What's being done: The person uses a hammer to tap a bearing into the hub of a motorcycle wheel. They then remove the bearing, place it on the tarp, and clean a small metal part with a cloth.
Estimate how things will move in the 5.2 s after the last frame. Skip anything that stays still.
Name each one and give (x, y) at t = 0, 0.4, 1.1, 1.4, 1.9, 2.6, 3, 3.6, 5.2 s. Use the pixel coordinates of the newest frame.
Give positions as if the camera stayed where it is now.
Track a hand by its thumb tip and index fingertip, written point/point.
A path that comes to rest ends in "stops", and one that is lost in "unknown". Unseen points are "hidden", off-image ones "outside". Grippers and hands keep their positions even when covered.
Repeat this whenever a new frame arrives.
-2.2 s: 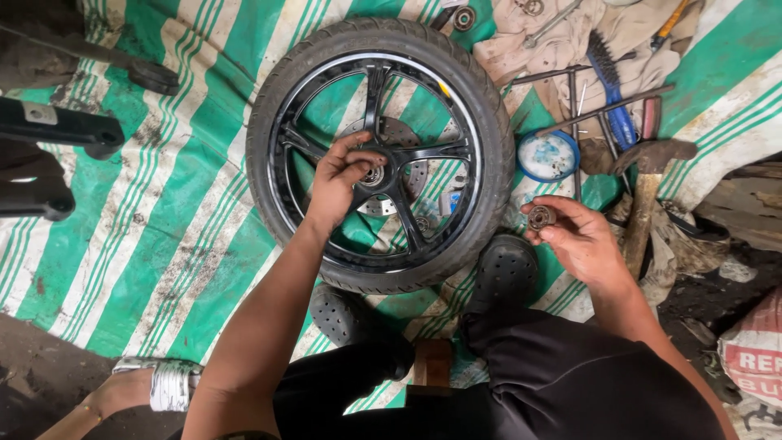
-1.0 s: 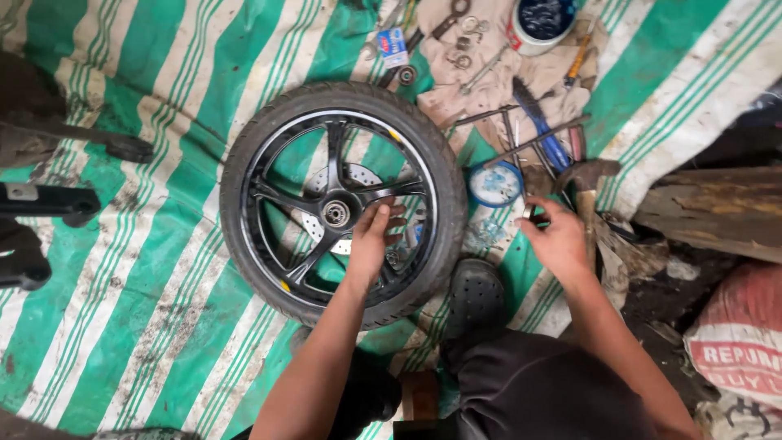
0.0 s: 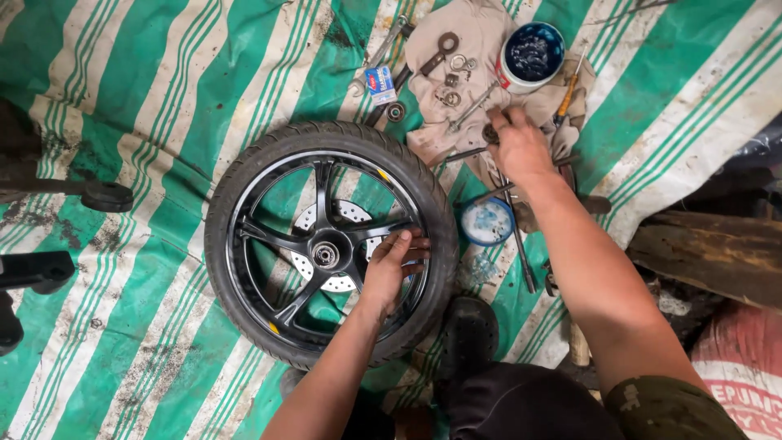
small dark metal spacer: hidden hidden hidden hidden hidden hidden hidden (553, 79) (568, 121)
left hand: (406, 231)/(419, 231) (397, 195)/(402, 188) (430, 135)/(430, 133) (429, 140)/(432, 145) (435, 151)/(412, 127) (297, 308)/(319, 268) (212, 439)/(263, 374) (176, 422)/(171, 369) (290, 409)/(285, 345)
right hand: (490, 145)/(492, 108) (436, 139)/(431, 130) (452, 141)/(451, 138) (452, 136)/(446, 137) (466, 144)/(462, 117) (566, 267)/(550, 219) (525, 290)/(515, 236) (547, 104)/(537, 75) (558, 137)/(563, 135)

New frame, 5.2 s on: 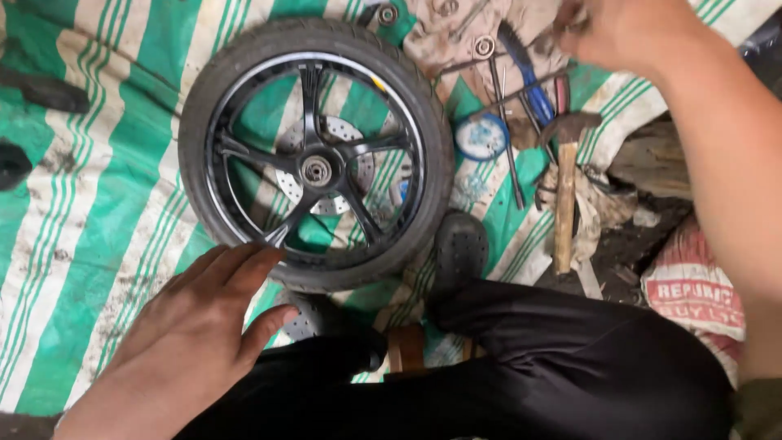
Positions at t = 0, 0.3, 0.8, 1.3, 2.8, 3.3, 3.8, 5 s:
small dark metal spacer: (574, 17) (621, 196) (644, 203) (671, 213) hidden hidden (699, 131) hidden
dirty brown-stained rag with dark trim: (593, 208) (593, 208) (594, 209) (618, 230) hidden (748, 193) (601, 242) (571, 220)
left hand: (292, 309)/(281, 249) (301, 363)/(295, 299) (293, 347)/(277, 287) (298, 357)/(293, 293) unknown
right hand: (562, 37)/(568, 35) (601, 204)/(606, 195) (592, 227)/(594, 217) (669, 215)/(679, 211) unknown

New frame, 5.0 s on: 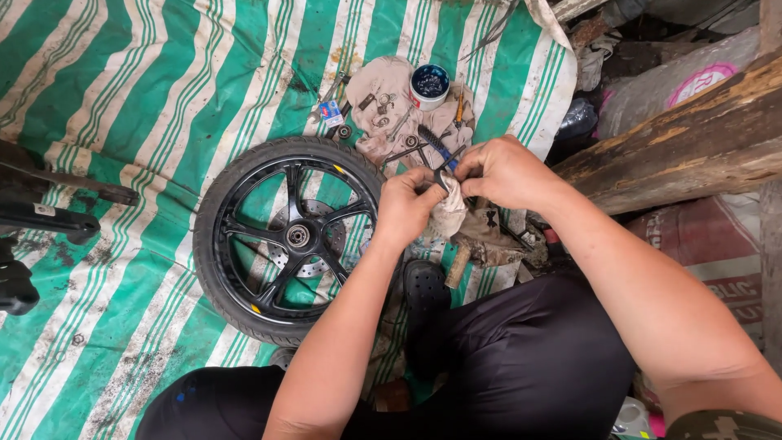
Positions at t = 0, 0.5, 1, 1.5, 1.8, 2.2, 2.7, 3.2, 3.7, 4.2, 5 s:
small dark metal spacer: hidden (447, 186) hidden hidden hidden hidden hidden (437, 162) (444, 154) (442, 153) (448, 148)
dirty brown-stained rag with dark trim: (470, 222) (470, 224) (468, 220) (468, 215) (467, 217) (467, 216) (463, 210) stops
left hand: (450, 182)/(443, 181) (438, 194)/(437, 180) (432, 177)/(438, 170) (421, 188)/(420, 179) (437, 185)/(439, 177) (435, 178)/(439, 171) (438, 172)/(440, 166) (417, 158)/(430, 162) (426, 156)/(440, 152) (433, 161)/(442, 164) (425, 154)/(438, 150)
right hand: (457, 190)/(454, 184) (461, 188)/(461, 174) (465, 178)/(444, 156) (470, 179)/(462, 169) (447, 189)/(444, 161) (450, 182)/(447, 158) (450, 173)/(451, 152) (457, 159)/(453, 142) (448, 159)/(456, 143) (444, 171)/(453, 155) (451, 159)/(461, 150)

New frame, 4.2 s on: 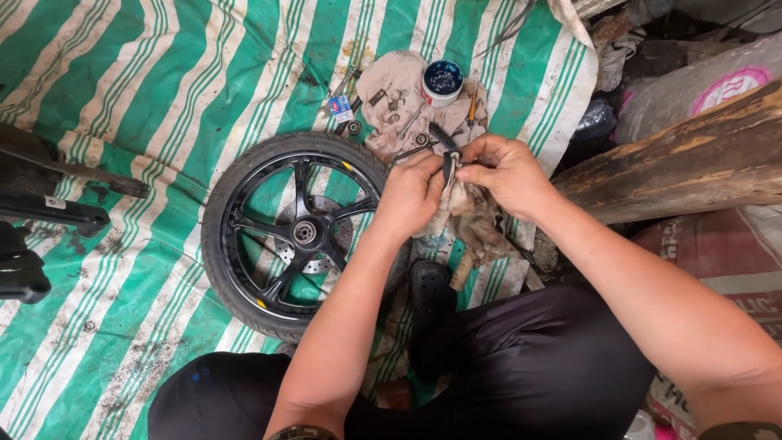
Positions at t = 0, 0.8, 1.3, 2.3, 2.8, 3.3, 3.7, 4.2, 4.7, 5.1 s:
small dark metal spacer: (453, 156) (460, 152) (456, 160) (463, 162) (476, 176) (469, 158) (479, 177) (464, 150) (473, 151) (475, 158)
dirty brown-stained rag with dark trim: (473, 216) (472, 211) (469, 213) (468, 212) (463, 210) (467, 210) (468, 218) (470, 213) (451, 206) (454, 204)
left hand: (443, 165)/(453, 168) (436, 158)/(449, 154) (432, 157)/(444, 163) (440, 153)/(452, 165) (425, 178)/(437, 162) (446, 159)/(457, 158) (452, 168)/(460, 179) (446, 162)/(455, 149) (424, 155)/(424, 167) (418, 176)/(440, 166)
right hand: (454, 176)/(464, 160) (462, 163)/(472, 154) (460, 173)/(474, 164) (467, 164)/(478, 160) (488, 174)/(491, 156) (479, 165)/(485, 146) (483, 184)/(478, 161) (477, 156)/(481, 153) (481, 150)/(485, 140) (483, 151)/(485, 147)

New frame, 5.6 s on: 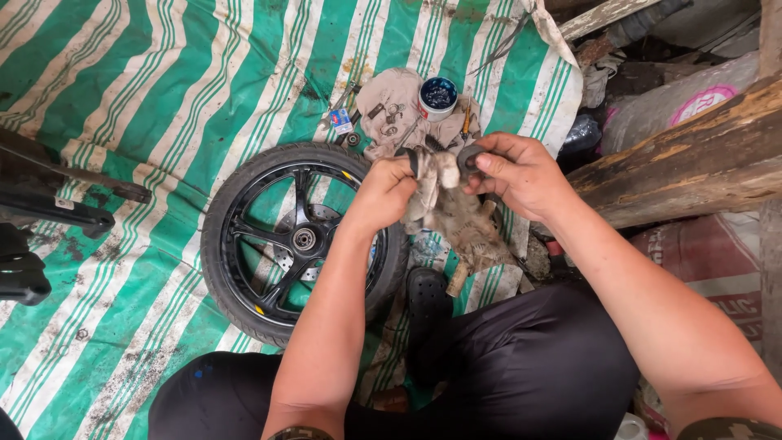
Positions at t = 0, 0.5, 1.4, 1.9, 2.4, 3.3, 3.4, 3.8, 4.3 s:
left hand: (415, 177)/(437, 181) (432, 169)/(437, 186) (444, 173)/(448, 182) (437, 175)/(444, 168) (445, 167)/(450, 167) (437, 181)/(439, 192) stops
right hand: (478, 158)/(475, 154) (471, 155)/(462, 164) (476, 154)/(471, 166) (483, 154)/(471, 159) (479, 168)/(469, 180) (479, 160)/(472, 173) (482, 157)/(474, 171) (480, 157)/(471, 174) (475, 176)/(466, 186)

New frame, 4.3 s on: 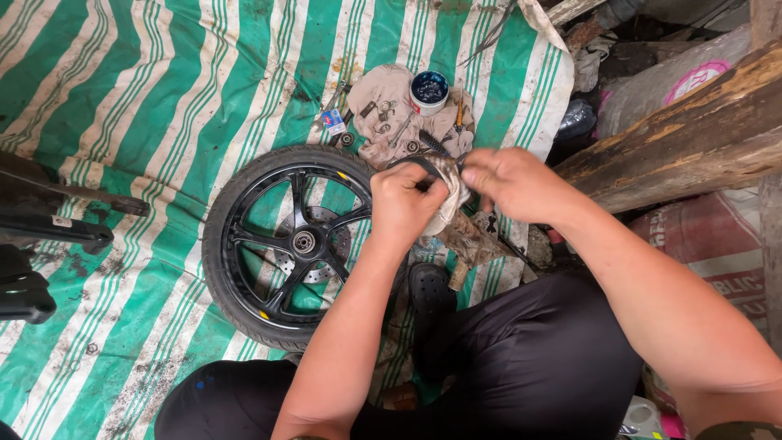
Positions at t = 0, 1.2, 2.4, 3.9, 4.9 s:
small dark metal spacer: (463, 163) (465, 162) (468, 160) (473, 142) (465, 157)
dirty brown-stained rag with dark trim: (457, 208) (464, 213) (461, 210) (473, 215) (464, 212)
left hand: (432, 178)/(432, 185) (436, 175)/(440, 175) (438, 171)/(447, 175) (459, 191)/(465, 190) (435, 172)/(438, 174)
right hand: (468, 170)/(460, 181) (467, 158)/(461, 169) (477, 155)/(473, 168) (486, 138)/(482, 146) (474, 153)/(467, 161)

